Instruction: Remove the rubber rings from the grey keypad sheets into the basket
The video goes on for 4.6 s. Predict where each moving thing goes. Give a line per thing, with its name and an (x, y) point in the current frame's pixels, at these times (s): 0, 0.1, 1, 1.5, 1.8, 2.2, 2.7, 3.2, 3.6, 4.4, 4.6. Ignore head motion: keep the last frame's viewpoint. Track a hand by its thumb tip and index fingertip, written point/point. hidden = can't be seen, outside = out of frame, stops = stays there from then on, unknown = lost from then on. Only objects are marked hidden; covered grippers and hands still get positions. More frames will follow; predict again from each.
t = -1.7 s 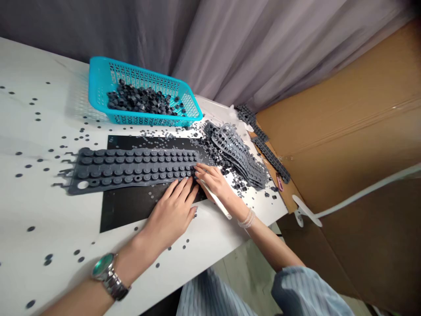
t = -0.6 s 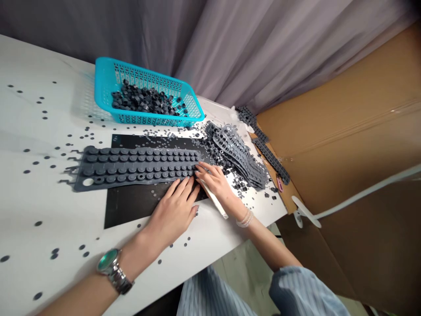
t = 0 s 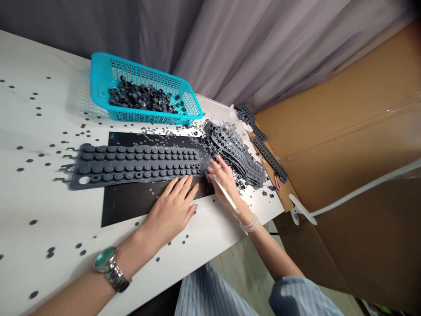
white pen-shaped tool: (226, 195) (219, 203) (229, 185) (214, 190) (212, 194) (206, 197) (226, 191) (211, 194) (208, 199) stops
right hand: (212, 174)/(207, 171) (204, 183)/(199, 179) (219, 167)/(213, 162) (198, 177)/(190, 168) (195, 178)/(188, 173) (194, 178)/(186, 174) (209, 174)/(203, 170) (195, 177)/(189, 174) (193, 179)/(188, 175) (193, 178)/(188, 175) (193, 175)/(187, 173)

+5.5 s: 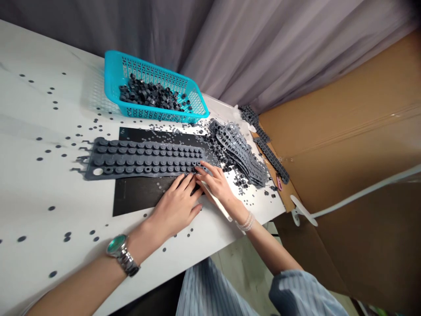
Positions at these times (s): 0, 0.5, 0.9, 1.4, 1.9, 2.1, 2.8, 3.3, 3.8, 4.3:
white pen-shaped tool: (216, 202) (229, 183) (213, 191) (212, 183) (217, 198) (216, 199) (224, 192) (216, 201) (231, 197) (220, 204)
grey rubber keypad sheet: (148, 159) (148, 159) (148, 159) (148, 159) (148, 159) (149, 160) (165, 160) stops
left hand: (202, 202)/(202, 189) (203, 205)/(206, 186) (203, 204)/(204, 188) (205, 205)/(206, 186) (204, 206)/(202, 191) (204, 207)/(201, 191) (206, 207)/(207, 187) (193, 192)/(195, 172) (194, 193)/(197, 173) (194, 193)/(196, 175)
right hand: (200, 181)/(195, 179) (220, 164)/(216, 153) (194, 174)/(190, 171) (202, 161)/(197, 159) (197, 180)/(193, 178) (196, 181)/(191, 178) (210, 170)/(205, 167) (202, 180)/(197, 178) (215, 177)/(212, 175) (202, 183)/(198, 181)

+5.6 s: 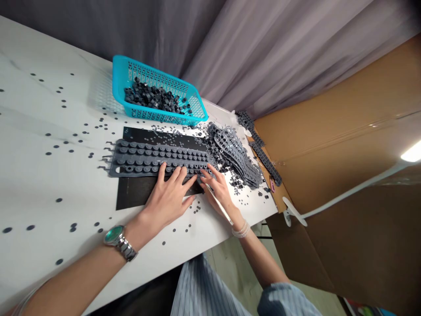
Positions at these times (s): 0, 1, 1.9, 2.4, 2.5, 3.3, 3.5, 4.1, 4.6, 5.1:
white pen-shaped tool: (219, 205) (232, 184) (205, 194) (217, 203) (214, 205) (221, 184) (234, 187) (215, 206) (212, 206) (211, 202)
right hand: (204, 184)/(200, 182) (225, 170)/(225, 161) (196, 172)/(190, 171) (202, 182)/(197, 178) (198, 185)/(193, 183) (217, 169)/(211, 164) (221, 170)/(218, 165) (198, 185)/(195, 183) (196, 185)/(193, 183) unknown

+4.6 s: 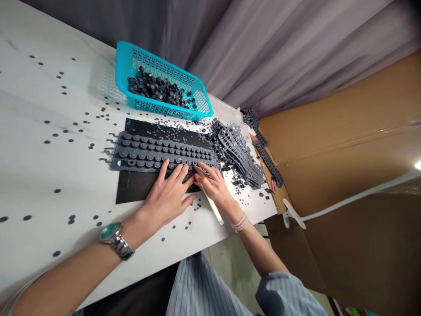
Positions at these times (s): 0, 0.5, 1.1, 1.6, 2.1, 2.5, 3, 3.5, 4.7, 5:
white pen-shaped tool: (212, 205) (212, 200) (211, 195) (205, 195) (220, 185) (215, 201) (205, 201) (220, 183) (204, 196) (198, 191)
left hand: (194, 191)/(193, 177) (195, 192)/(198, 173) (194, 192)/(192, 178) (195, 192)/(195, 176) (195, 192)/(196, 174) (194, 192)/(191, 178) (194, 192)/(192, 176) (195, 192)/(196, 172) (182, 192)/(182, 174) (182, 191)/(183, 173)

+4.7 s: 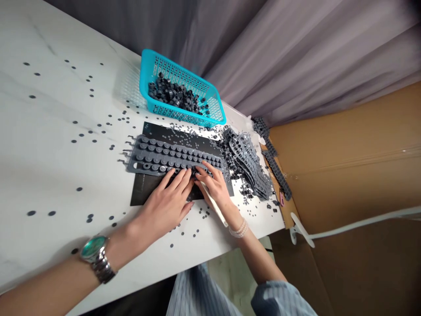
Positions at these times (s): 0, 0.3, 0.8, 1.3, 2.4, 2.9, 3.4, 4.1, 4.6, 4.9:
white pen-shaped tool: (214, 204) (207, 198) (218, 214) (208, 214) (212, 204) (231, 190) (215, 211) (208, 212) (235, 197) (218, 215)
right hand: (199, 181)/(194, 179) (204, 172)/(198, 169) (200, 188)/(196, 187) (199, 186)/(191, 181) (193, 179)/(189, 177) (223, 165)/(217, 156) (195, 187)/(191, 185) (192, 186)/(186, 184) (229, 176)/(225, 165) (202, 187)/(197, 184)

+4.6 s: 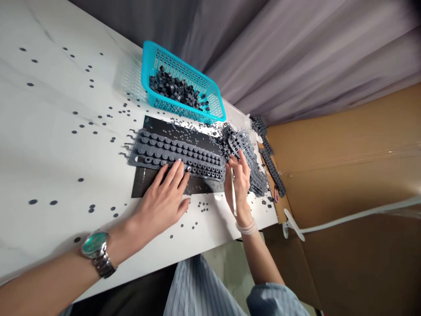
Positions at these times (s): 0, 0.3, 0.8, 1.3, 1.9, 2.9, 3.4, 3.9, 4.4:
white pen-shaped tool: (234, 192) (217, 209) (207, 211) (219, 187) (209, 200) (212, 198) (205, 208) (213, 179) (206, 196)
right hand: (228, 171)/(225, 161) (202, 182)/(197, 179) (193, 185)/(188, 182) (217, 167)/(210, 162) (190, 175)/(186, 173) (196, 175)/(191, 171) (188, 182)/(183, 180) (200, 157)/(193, 152) (186, 176)/(180, 174)

